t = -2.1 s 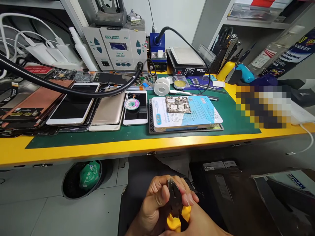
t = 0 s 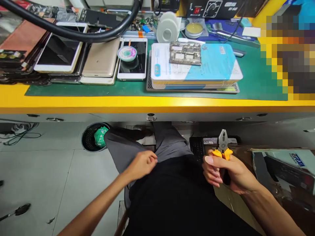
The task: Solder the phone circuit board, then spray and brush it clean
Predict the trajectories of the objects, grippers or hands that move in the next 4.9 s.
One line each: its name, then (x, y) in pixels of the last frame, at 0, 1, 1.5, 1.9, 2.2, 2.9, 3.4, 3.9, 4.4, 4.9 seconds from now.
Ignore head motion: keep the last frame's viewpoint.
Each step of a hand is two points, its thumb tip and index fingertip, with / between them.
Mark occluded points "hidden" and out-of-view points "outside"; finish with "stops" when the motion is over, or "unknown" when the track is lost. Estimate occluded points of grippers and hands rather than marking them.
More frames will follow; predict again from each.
yellow-handled pliers: (223, 152) (256, 163) (274, 6) (214, 23) (212, 24) (216, 17) (219, 15) (229, 5) (227, 1) hidden
left hand: (155, 158)/(153, 155) (164, 150)/(164, 150) (157, 3)/(159, 18) (182, 4)/(185, 9) (182, 3)/(180, 15) outside/(175, 10) outside/(177, 1) outside outside/(175, 6) outside/(174, 21)
right hand: (205, 160)/(218, 174) (229, 170)/(240, 186) (235, 56)/(289, 57) (213, 38)/(235, 35) (209, 32)/(219, 36) (218, 4)/(216, 56) (220, 9)/(220, 54) outside/(225, 44) outside/(219, 46) unknown

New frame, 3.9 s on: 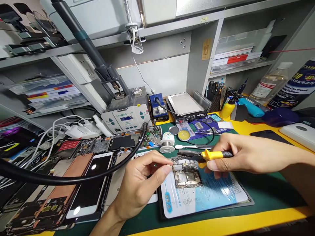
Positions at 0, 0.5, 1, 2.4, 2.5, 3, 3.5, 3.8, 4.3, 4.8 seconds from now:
yellow-handled pliers: (206, 157) (204, 156) hidden (208, 137) (208, 136) (212, 132) (212, 133) (212, 134) (211, 132) (220, 124)
left hand: (169, 168)/(174, 167) (170, 167)/(173, 167) (169, 163)/(174, 166) (195, 174)/(193, 181) (196, 173)/(193, 181) (192, 164)/(186, 169) (177, 168)/(171, 173) (166, 173)/(162, 174) (159, 176)/(155, 167) (174, 181)/(159, 168)
right hand: (207, 170)/(217, 178) (202, 165)/(212, 175) unknown

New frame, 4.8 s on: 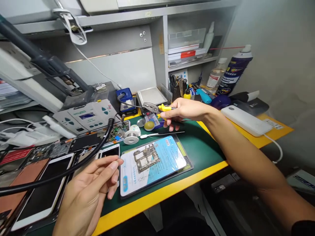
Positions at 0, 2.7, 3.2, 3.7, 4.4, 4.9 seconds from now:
yellow-handled pliers: (162, 110) hidden (166, 99) (201, 120) (87, 130) (81, 92)
left hand: (121, 164)/(116, 158) outside unknown

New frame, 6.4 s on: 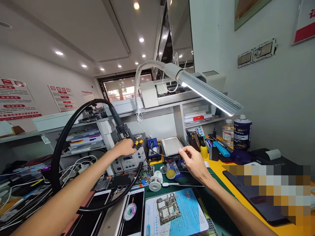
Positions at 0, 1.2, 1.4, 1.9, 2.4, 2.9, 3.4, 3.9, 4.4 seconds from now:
yellow-handled pliers: (138, 143) (142, 162) (141, 167) (144, 165) (142, 164) (134, 150) (137, 145) stops
left hand: (136, 146)/(134, 143) (139, 185)/(138, 187) (135, 181)/(137, 190) (138, 177)/(138, 187) (138, 177)/(138, 185) (133, 151)/(134, 155) (138, 143)/(135, 144) (137, 142)/(134, 141) (155, 180)/(149, 186)
right hand: (177, 150)/(178, 147) (140, 169)/(144, 182) (139, 175)/(144, 189) (141, 178)/(145, 191) (139, 173)/(145, 183) (152, 155)/(153, 157) (169, 151)/(169, 154) (174, 152)/(172, 153) (173, 161)/(168, 168)

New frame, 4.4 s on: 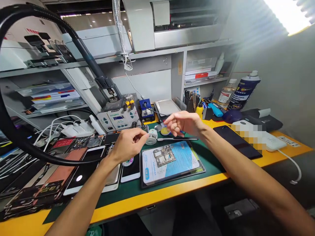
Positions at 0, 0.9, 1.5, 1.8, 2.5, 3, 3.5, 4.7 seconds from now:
small green desoldering wick spool: (128, 161) (128, 161) hidden hidden (148, 147) (149, 149) (150, 149) (133, 136)
left hand: (152, 136)/(146, 142) (133, 133)/(135, 135) unknown
right hand: (175, 117)/(166, 126) (169, 132)/(172, 135) (172, 125)/(174, 129) (169, 128)/(173, 130) (161, 143)/(159, 143) (163, 146)/(161, 148) (160, 148)/(162, 153) (158, 131)/(162, 133)

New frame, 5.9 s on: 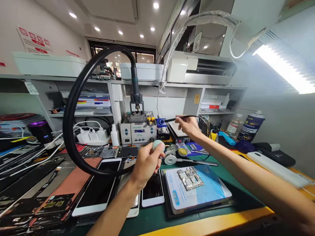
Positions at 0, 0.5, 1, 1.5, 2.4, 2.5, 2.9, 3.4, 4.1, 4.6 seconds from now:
small green desoldering wick spool: (158, 146) (166, 153) (180, 156) (183, 162) (183, 163) (182, 163) (182, 165) stops
gray soldering iron: (168, 121) (209, 129) (201, 151) (205, 154) (208, 153) (207, 153) (209, 153) stops
left hand: (164, 144)/(164, 153) (171, 152)/(166, 159) (184, 154)/(177, 163) (189, 162)/(182, 171) (188, 163)/(181, 172) (188, 163)/(180, 172) (186, 166)/(178, 174) (185, 168)/(176, 174) stops
right hand: (176, 118)/(176, 117) (210, 127)/(204, 128) (200, 142)/(200, 148) (202, 150)/(201, 154) (200, 155)/(205, 161) (200, 155)/(204, 161) (199, 156)/(200, 159) (199, 157)/(202, 161) stops

